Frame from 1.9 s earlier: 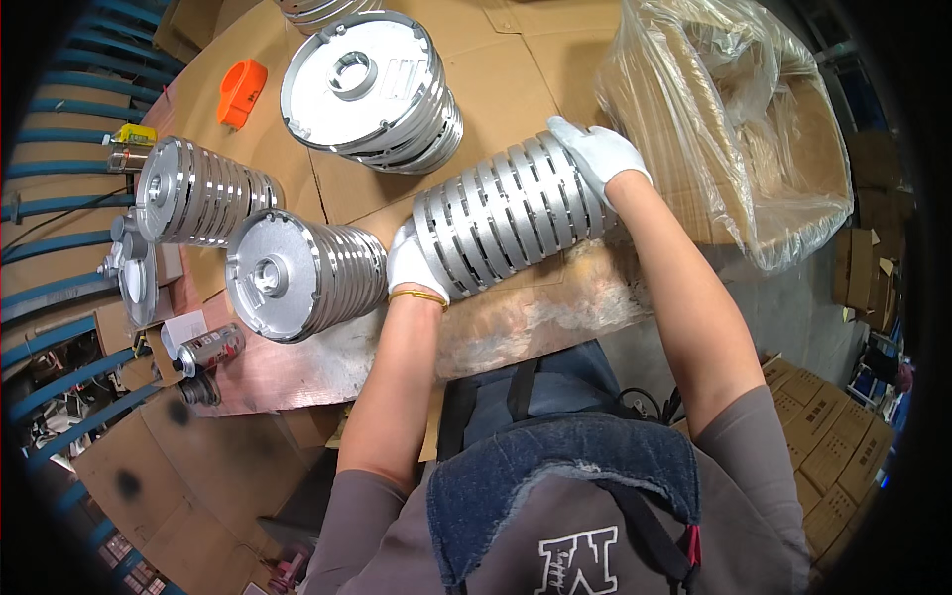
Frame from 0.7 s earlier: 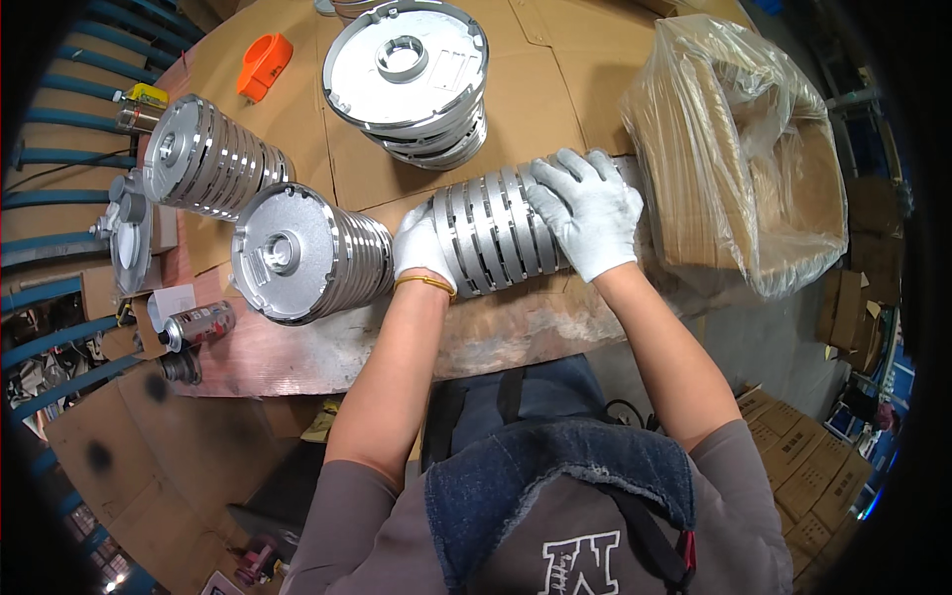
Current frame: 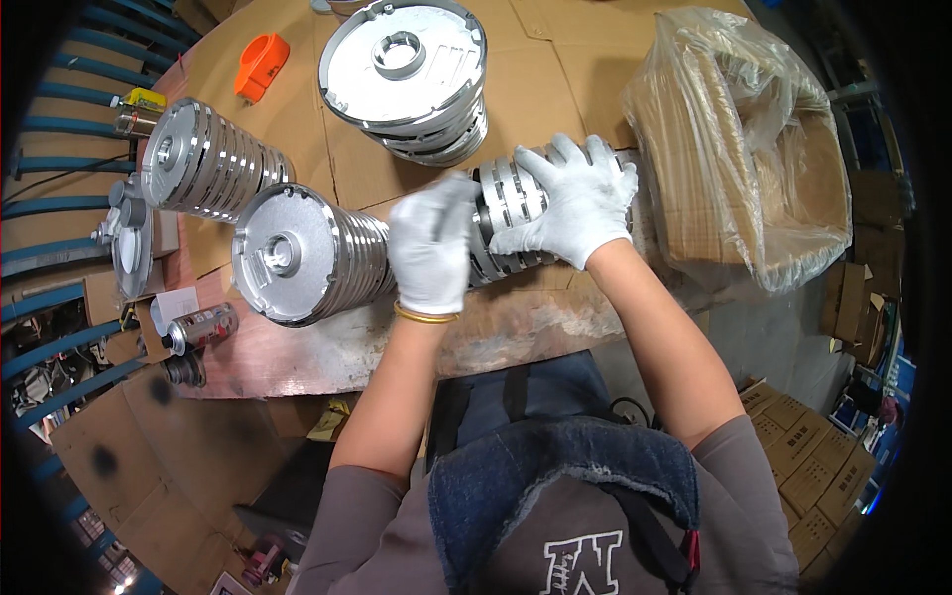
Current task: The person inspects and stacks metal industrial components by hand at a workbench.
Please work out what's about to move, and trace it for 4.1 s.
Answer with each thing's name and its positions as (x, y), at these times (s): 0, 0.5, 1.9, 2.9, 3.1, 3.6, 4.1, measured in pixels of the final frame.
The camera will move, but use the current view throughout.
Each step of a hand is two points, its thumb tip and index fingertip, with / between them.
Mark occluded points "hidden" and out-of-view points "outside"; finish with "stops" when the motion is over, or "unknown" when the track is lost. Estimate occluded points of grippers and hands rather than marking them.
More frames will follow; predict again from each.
stack of silver metal discs: (524, 213) (516, 210) (511, 207) (523, 200) (512, 204) (491, 212) (530, 212)
left hand: (468, 197)/(467, 180) (485, 197)/(484, 184) (522, 204)/(517, 189) (506, 163)/(495, 157) (501, 272)/(492, 260) (398, 314)/(393, 308) (436, 249)/(442, 234)
right hand: (510, 240)/(529, 154) (508, 238)/(524, 155) (522, 225)/(531, 156) (528, 200)/(520, 141) (531, 222)/(528, 144) (532, 233)/(531, 150) (608, 151)/(611, 153)

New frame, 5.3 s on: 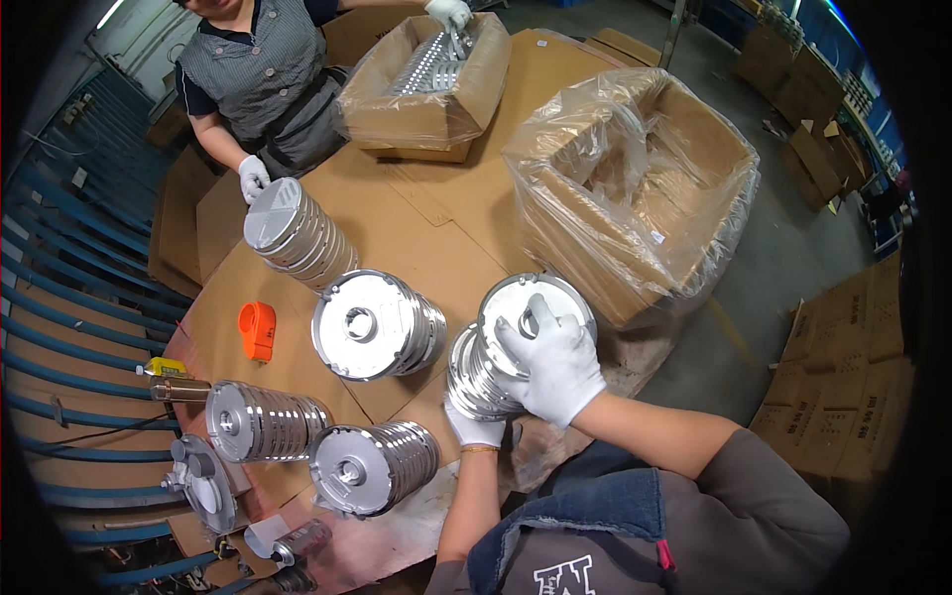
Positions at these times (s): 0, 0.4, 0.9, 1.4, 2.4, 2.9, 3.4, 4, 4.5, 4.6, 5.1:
stack of silver metal discs: (509, 354) (508, 379) (493, 380) stops
silver metal disc: (535, 323) (507, 389) (506, 373) (494, 386) (648, 384) (642, 395) (640, 393) (710, 387) (677, 396) (671, 398) (710, 395)
silver metal disc: hidden hidden hidden hidden (511, 369) (473, 369) (594, 409) (651, 391) (618, 409) (648, 403) (693, 402)
silver metal disc: hidden hidden hidden hidden hidden hidden (508, 380) (478, 378) (495, 395) (592, 418) (635, 416)
left hand: (478, 377)/(482, 349) (444, 415)/(429, 400) (518, 435)/(508, 411) (412, 414)/(435, 391) (544, 429)/(535, 408) (398, 419)/(417, 391) (593, 494)/(584, 472) (461, 417)/(461, 408) (435, 446)/(448, 422) (554, 483)/(548, 464) (520, 424)/(524, 409)
right hand: (505, 378)/(503, 327) (508, 422)/(483, 398) (574, 369)/(575, 340) (583, 359)/(550, 339) (645, 338)/(581, 364) (634, 355)/(578, 367) (564, 424)/(535, 400) (662, 352)/(601, 358) (592, 425)/(562, 389) (598, 423)/(559, 411) (619, 408)/(583, 393)

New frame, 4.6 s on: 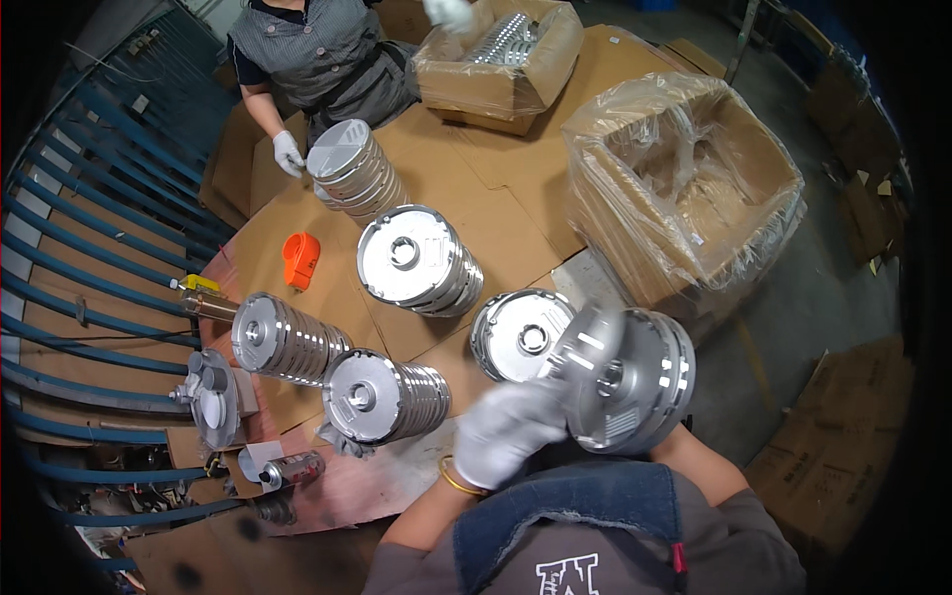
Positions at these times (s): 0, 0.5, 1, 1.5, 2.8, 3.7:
silver metal disc: (684, 379) (722, 385) (701, 381) (697, 387) (715, 388) (768, 202)
silver metal disc: (662, 379) (704, 388) (683, 382) (681, 385) (701, 387) (754, 198)
silver metal disc: (607, 376) (647, 392) (626, 383) (664, 385) (684, 384) (735, 196)
silver metal disc: (530, 338) (531, 334) (507, 326) (606, 369) (627, 376) (732, 181)
silver metal disc: hidden hidden hidden (529, 338) (506, 330) (715, 175)
left hand: (558, 435)/(556, 414) (537, 384)/(544, 369) (435, 360)/(453, 334) (581, 454)/(604, 434) (426, 360)/(453, 334) (766, 221)/(738, 182)
right hand: (611, 388)/(576, 371) (634, 377)/(603, 358) (628, 372)/(594, 357) (596, 416)/(581, 373) (599, 421)/(599, 362) (757, 185)/(714, 189)

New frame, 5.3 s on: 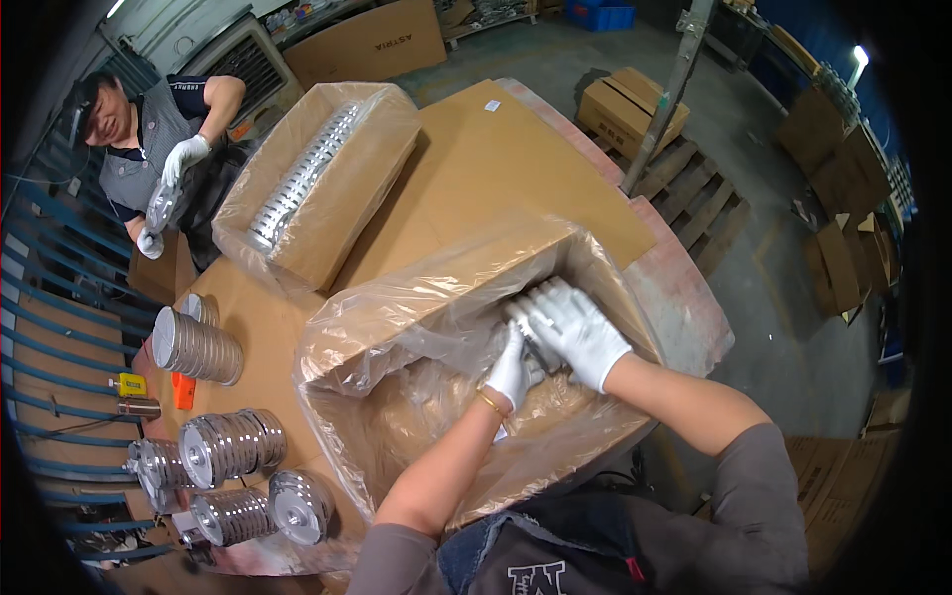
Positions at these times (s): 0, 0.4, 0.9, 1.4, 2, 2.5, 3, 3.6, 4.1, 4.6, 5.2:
silver metal disc: (533, 342) (539, 332) (544, 328) (543, 319) (547, 315) (527, 324) (546, 316) (538, 331) stops
silver metal disc: (296, 516) (296, 516) (296, 516) (296, 516) (296, 516) (296, 516) (296, 516) (296, 516) (289, 515) (288, 534) (367, 548)
silver metal disc: hidden hidden hidden hidden hidden hidden hidden hidden hidden (262, 520) (300, 496)
left hand: (516, 321)/(539, 325) (545, 326)/(518, 316) (557, 339)/(525, 305) (581, 345)/(531, 299) (591, 334)/(542, 294) (560, 342)/(517, 315) (586, 337)/(539, 303) (507, 431)/(491, 390) (327, 511)/(309, 507) (272, 540)/(278, 519) (339, 514)/(323, 505)
right hand: (560, 339)/(533, 301) (557, 333)/(535, 304) (589, 370)/(582, 337) (586, 390)/(590, 375) (587, 388)/(592, 381) (568, 385)/(565, 377) (585, 386)/(577, 364) (591, 356)/(595, 345) (473, 423)/(472, 396) (322, 521)/(319, 499) (376, 500)/(349, 505)

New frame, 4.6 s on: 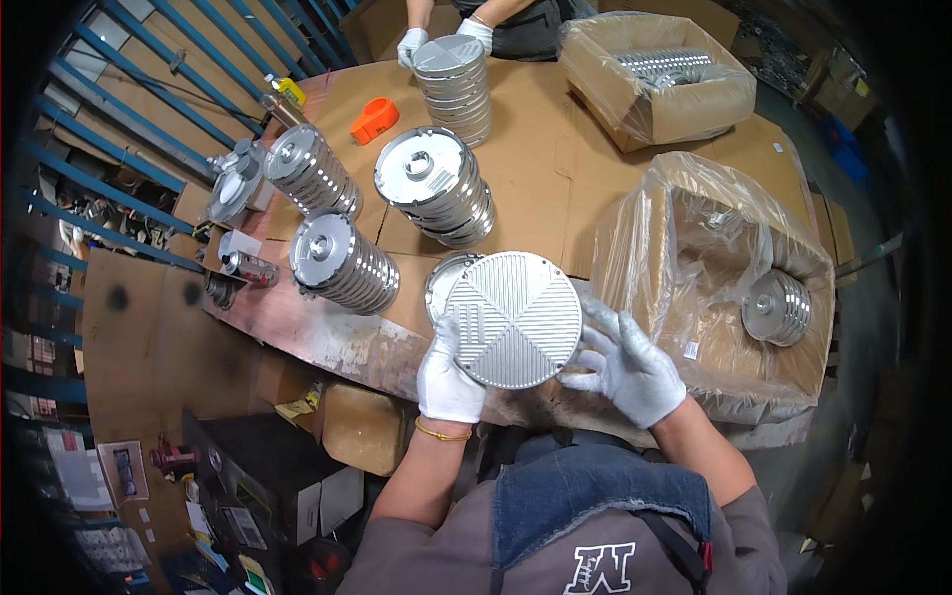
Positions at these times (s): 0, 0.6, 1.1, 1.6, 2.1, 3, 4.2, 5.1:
silver metal disc: (513, 320) (617, 383) (596, 378) (639, 384) (645, 389) (668, 395) (654, 402) (786, 414)
silver metal disc: (445, 289) (467, 297) (476, 289) (590, 366) (596, 374) (656, 390) (636, 392) (768, 416)
silver metal disc: hidden hidden hidden (460, 290) (462, 285) (597, 369) (595, 367) (769, 413)
silver metal disc: hidden hidden hidden hidden hidden (464, 301) (517, 311) (705, 410)
left hand: (439, 319)/(465, 300) (496, 342)/(486, 322) (414, 301)/(433, 285) (523, 378)/(526, 364) (439, 300)/(442, 294) (485, 335)/(486, 324) (486, 356)/(491, 358) (567, 341)/(567, 322)
right hand: (631, 319)/(581, 303) (625, 341)/(578, 333) (606, 338)/(565, 331) (571, 360)/(547, 343) (615, 346)/(571, 339) (592, 362)/(568, 341) (574, 387)/(566, 365) (695, 389)/(664, 363)

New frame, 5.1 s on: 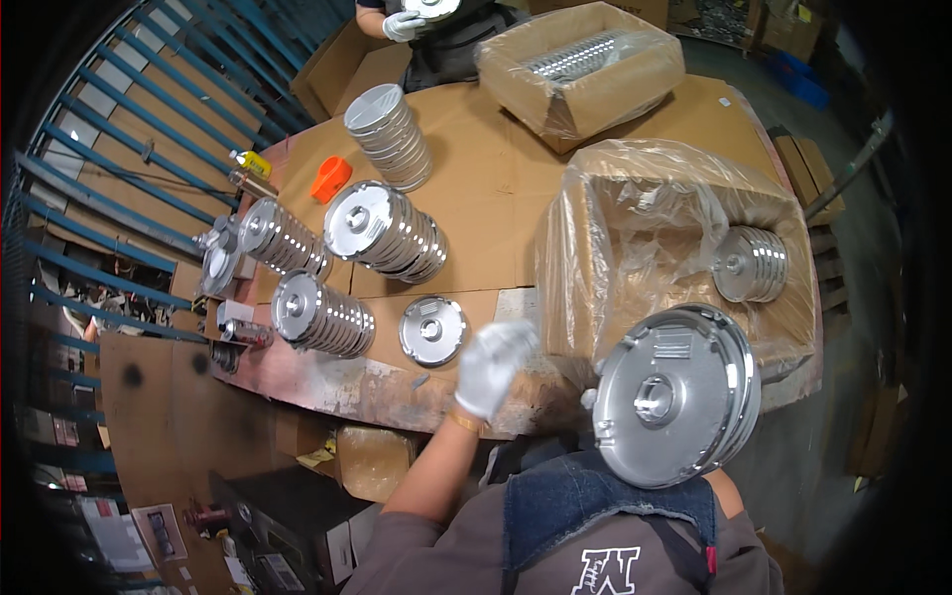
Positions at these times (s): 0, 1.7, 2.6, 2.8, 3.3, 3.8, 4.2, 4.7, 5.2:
silver metal disc: (750, 394) (756, 325) (733, 272) (732, 273) (743, 277) (740, 277) (735, 283) stops
silver metal disc: (739, 396) (740, 316) (721, 270) (721, 273) (731, 276) (720, 278) (724, 281) (722, 274) (721, 274)
silver metal disc: (727, 396) (754, 302) (728, 259) (728, 260) (734, 264) (722, 265) (727, 267) (724, 261) (724, 260)
silver metal disc: (663, 399) (709, 295) (700, 267) (701, 270) (709, 275) (695, 276) (706, 277) (705, 267) (701, 267)
silver metal disc: (431, 330) (685, 284) (687, 265) (689, 268) (698, 273) (683, 275) (697, 274) (697, 264) (692, 263)
left hand: (529, 348)/(526, 330) (736, 333)/(727, 286) (707, 247)/(697, 247) (705, 254)/(695, 250) (714, 258)/(711, 254) (693, 255)/(693, 263) (720, 303)/(702, 273) (726, 299)/(694, 252) (721, 303)/(704, 262)
right hand: (646, 379)/(613, 357) (736, 310)/(696, 305) (754, 275)/(709, 300) (757, 274)/(715, 303) (738, 294)/(713, 331) (741, 273)/(705, 330) (753, 287)/(724, 318) (756, 286)/(720, 328) (743, 279)/(711, 332)

